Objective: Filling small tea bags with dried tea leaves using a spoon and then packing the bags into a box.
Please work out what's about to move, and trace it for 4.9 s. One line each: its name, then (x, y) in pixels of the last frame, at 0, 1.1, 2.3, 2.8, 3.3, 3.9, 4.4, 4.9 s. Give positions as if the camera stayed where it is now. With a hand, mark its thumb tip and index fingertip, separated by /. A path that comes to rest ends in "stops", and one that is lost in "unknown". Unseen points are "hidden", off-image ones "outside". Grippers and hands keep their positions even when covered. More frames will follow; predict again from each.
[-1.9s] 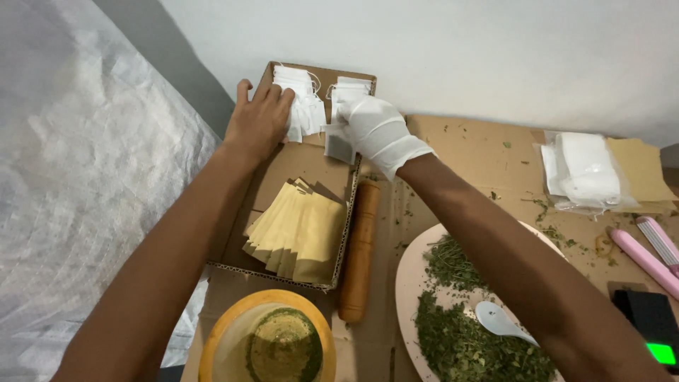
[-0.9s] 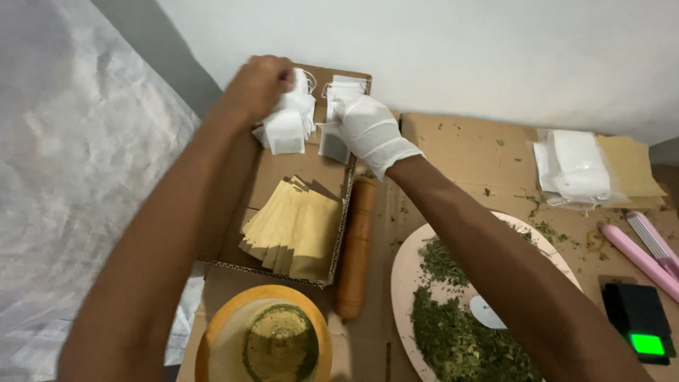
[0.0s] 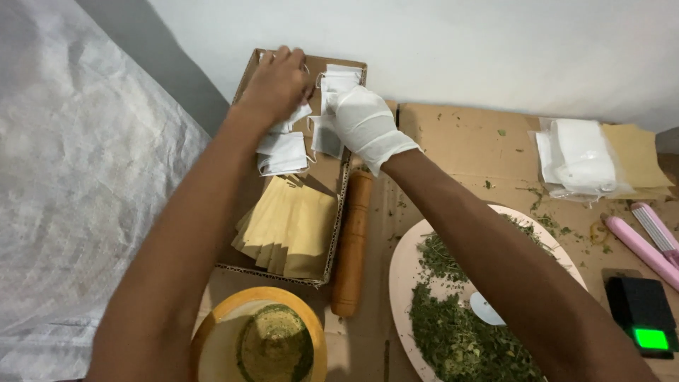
filled white tea bag: (327, 137) (327, 136) (326, 133) (301, 154) (287, 155) (295, 152) (294, 144) (308, 147)
stack of white tea bags: (291, 98) (281, 92) (287, 95) (283, 93) (286, 88) (282, 91) (276, 89) (280, 93)
left hand: (307, 99)/(298, 92) (265, 90)/(258, 73) (272, 104)/(283, 97) (288, 96)/(284, 95) (268, 100)/(275, 101) (268, 172)/(262, 170) (256, 154)/(257, 143) (269, 128)/(276, 115)
right hand: (321, 117)/(338, 109) (316, 120)/(339, 120) (356, 104)/(339, 115) (343, 131)/(338, 134) (321, 134)/(312, 134) (294, 137)/(305, 126) (290, 131)/(304, 121) (309, 126)/(312, 119)

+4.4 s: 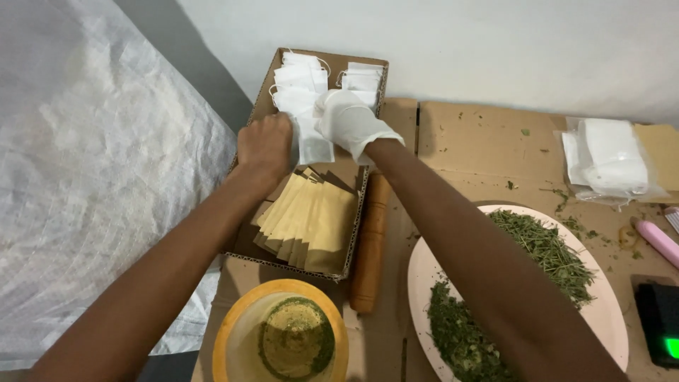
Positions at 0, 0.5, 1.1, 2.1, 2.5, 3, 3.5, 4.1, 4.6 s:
filled white tea bag: (315, 141) (329, 145) (314, 132) (311, 147) (318, 150) (333, 144) (302, 145) (297, 140) (297, 139)
left hand: (280, 150)/(281, 140) (293, 125)/(300, 113) (306, 114)/(297, 102) (295, 116)/(286, 105) (289, 123)/(280, 121) (294, 119)/(285, 110) (287, 116)/(290, 105) (299, 144)/(290, 100) (297, 146)/(294, 100)
right hand: (311, 128)/(325, 119) (330, 124)/(333, 117) (343, 149)/(344, 139) (340, 131)/(332, 127) (319, 134)/(326, 113) (335, 125)/(346, 132) (307, 118)/(306, 118) (341, 103)/(332, 76) (335, 77)/(336, 80)

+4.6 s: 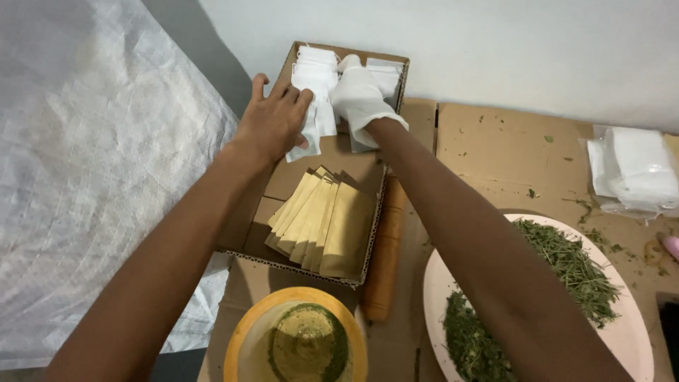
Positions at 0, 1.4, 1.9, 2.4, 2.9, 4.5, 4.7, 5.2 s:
filled white tea bag: (304, 140) (308, 134) (307, 129) (311, 125) (308, 121) (299, 120) stops
left hand: (304, 147)/(302, 99) (304, 139)/(290, 93) (289, 143)/(287, 124) (286, 154)/(300, 136) (302, 145)/(290, 143) (295, 145)/(294, 149) (291, 144)/(288, 151) (294, 150)/(290, 152)
right hand: (345, 76)/(345, 79) (297, 84)/(304, 85) (314, 83)/(315, 64) (339, 106)/(333, 100) (328, 96)/(333, 100) (311, 86)/(316, 81) (313, 96)/(306, 99) (358, 124)/(342, 105)

